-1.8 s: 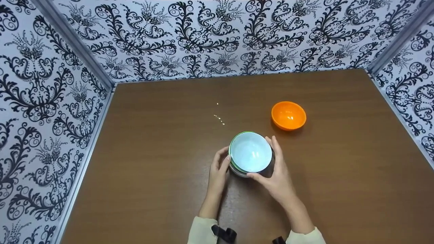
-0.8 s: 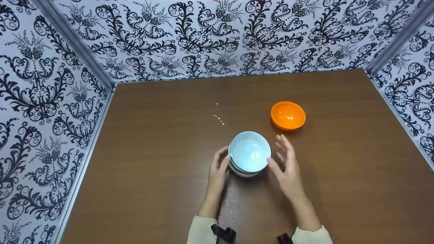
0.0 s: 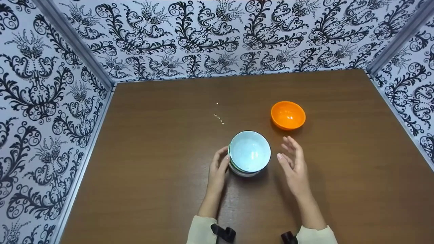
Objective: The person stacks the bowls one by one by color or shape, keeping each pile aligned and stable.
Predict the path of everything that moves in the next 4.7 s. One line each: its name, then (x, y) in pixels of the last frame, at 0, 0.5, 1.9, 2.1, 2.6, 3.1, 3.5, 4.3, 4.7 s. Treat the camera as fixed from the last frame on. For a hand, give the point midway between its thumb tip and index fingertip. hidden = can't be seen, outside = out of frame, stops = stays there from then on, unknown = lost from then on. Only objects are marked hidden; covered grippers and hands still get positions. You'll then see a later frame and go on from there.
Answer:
right hand: (285, 147) (285, 149) (294, 140) (295, 139) (297, 138) (301, 135) (300, 134) (298, 130) (297, 127)

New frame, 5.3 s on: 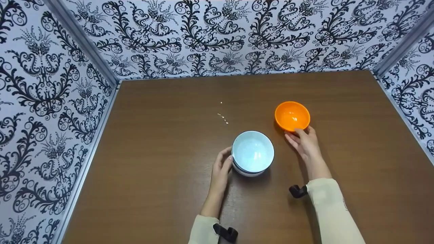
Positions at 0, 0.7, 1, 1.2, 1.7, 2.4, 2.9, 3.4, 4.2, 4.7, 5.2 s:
orange plastic bowl: (292, 117) (293, 113) (292, 111) (291, 110) (282, 111) (265, 127) (261, 134) (259, 140) (255, 148) stops
right hand: (302, 128) (303, 122) (302, 120) (301, 119) (295, 118) (282, 128) (278, 131) (275, 135) (272, 142) stops

